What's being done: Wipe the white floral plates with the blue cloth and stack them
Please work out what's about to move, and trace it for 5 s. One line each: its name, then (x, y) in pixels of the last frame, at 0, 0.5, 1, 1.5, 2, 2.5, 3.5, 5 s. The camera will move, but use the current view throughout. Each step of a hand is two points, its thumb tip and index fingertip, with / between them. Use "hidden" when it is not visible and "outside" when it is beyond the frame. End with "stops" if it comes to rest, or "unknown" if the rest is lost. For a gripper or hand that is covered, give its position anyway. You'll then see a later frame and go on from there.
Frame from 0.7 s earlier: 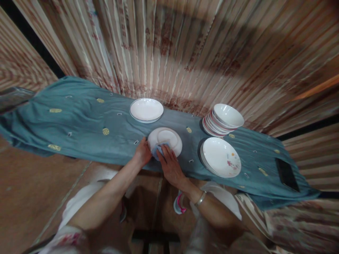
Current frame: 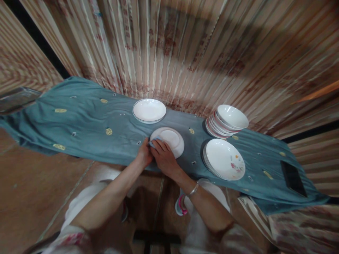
blue cloth: (153, 144) (151, 139) (151, 134) (159, 128) (169, 130) (176, 133) (172, 148) (159, 138)
right hand: (153, 154)/(148, 148) (152, 144)/(149, 140) (153, 137)/(152, 135) (160, 131)/(159, 130) (172, 132)/(171, 129) (177, 138)/(177, 133) (173, 156)/(171, 147) (161, 138)/(162, 131)

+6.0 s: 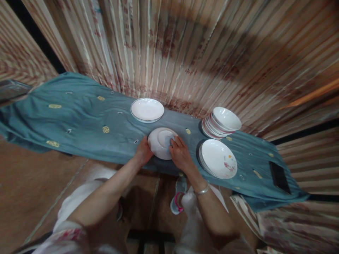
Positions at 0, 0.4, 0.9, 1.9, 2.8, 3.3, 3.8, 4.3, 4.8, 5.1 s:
blue cloth: (170, 142) (164, 142) (157, 143) (167, 135) (174, 143) (166, 151) (156, 146) (154, 139) (163, 134) (169, 134)
right hand: (170, 146)/(169, 140) (169, 150)/(162, 142) (161, 145)/(156, 139) (169, 138)/(166, 132) (177, 147)/(172, 141) (171, 153)/(163, 147) (161, 150)/(155, 143) (158, 138)/(155, 133) (166, 134)/(165, 130) (171, 135)/(171, 132)

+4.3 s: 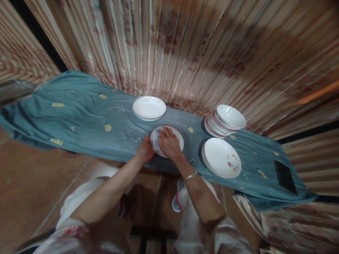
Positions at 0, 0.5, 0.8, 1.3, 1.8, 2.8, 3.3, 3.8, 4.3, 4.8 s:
white plate: (167, 142) (166, 142) (166, 142) (166, 142) (165, 142) (167, 139) (176, 132) (172, 142) stops
blue cloth: (156, 137) (165, 132) (171, 132) (175, 136) (176, 142) (180, 148) (186, 141) (191, 137) (184, 139) (181, 135)
left hand: (149, 135)/(160, 131) (149, 135)/(159, 133) (149, 135)/(159, 134) (149, 135)/(159, 133) (150, 134)/(158, 133) (163, 138)/(161, 135) (170, 142)/(171, 140) (167, 157)/(173, 158) (167, 152)/(168, 144) (157, 146)/(155, 136)
right hand: (159, 137)/(157, 131) (168, 132)/(167, 128) (173, 134)/(173, 131) (177, 137)/(176, 135) (177, 141)/(179, 142) (179, 146)/(177, 146) (189, 137)/(187, 137) (194, 136)/(193, 130) (188, 140)/(186, 136) (186, 136)/(183, 133)

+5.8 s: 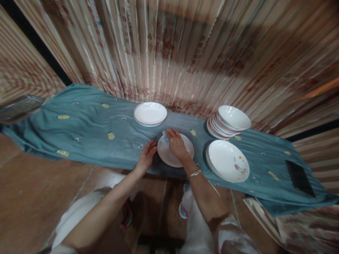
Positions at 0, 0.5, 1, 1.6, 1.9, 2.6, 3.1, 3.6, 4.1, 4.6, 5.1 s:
blue cloth: (166, 135) (158, 142) (158, 156) (156, 152) (157, 143) (180, 138) (188, 147) (189, 165) (174, 170) (161, 176) (193, 180)
left hand: (157, 146)/(156, 141) (152, 141)/(152, 139) (157, 146)/(157, 142) (153, 140)/(154, 140) (150, 139)/(152, 139) (159, 149)/(155, 141) (159, 149)/(156, 141) stops
right hand: (169, 138)/(164, 132) (162, 147)/(155, 141) (165, 158)/(153, 158) (164, 156)/(153, 154) (163, 147)/(155, 142) (184, 138)/(181, 135) (194, 147)/(190, 146) (194, 161)/(192, 162) (180, 168)/(177, 169) (162, 168)/(163, 171) (185, 165)/(188, 175)

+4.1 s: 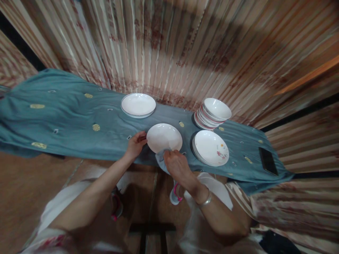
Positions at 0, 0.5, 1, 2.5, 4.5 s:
white plate: (164, 140) (164, 139) (164, 139) (213, 142) (211, 147)
blue cloth: (163, 159) (150, 164) (179, 167) (235, 171) (153, 140)
left hand: (149, 140)/(146, 134) (149, 140)/(147, 135) (150, 139)/(149, 136) (194, 141)/(195, 134) (143, 126)/(140, 120)
right hand: (168, 157)/(166, 158) (151, 157)/(151, 160) (172, 154)/(175, 162) (232, 154)/(229, 161) (151, 128)/(148, 126)

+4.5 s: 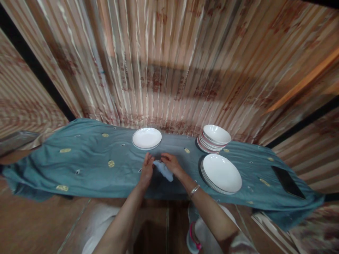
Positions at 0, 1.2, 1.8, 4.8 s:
blue cloth: (164, 170) (176, 173) (190, 185) (177, 163)
white plate: (147, 138) (158, 152) (167, 165) (167, 166)
left hand: (153, 157)/(150, 151) (146, 154)/(148, 152) (154, 169)/(156, 168) (153, 168)/(152, 162)
right hand: (161, 158)/(158, 156) (173, 158)/(171, 154) (185, 167)/(185, 163) (176, 168)/(174, 171)

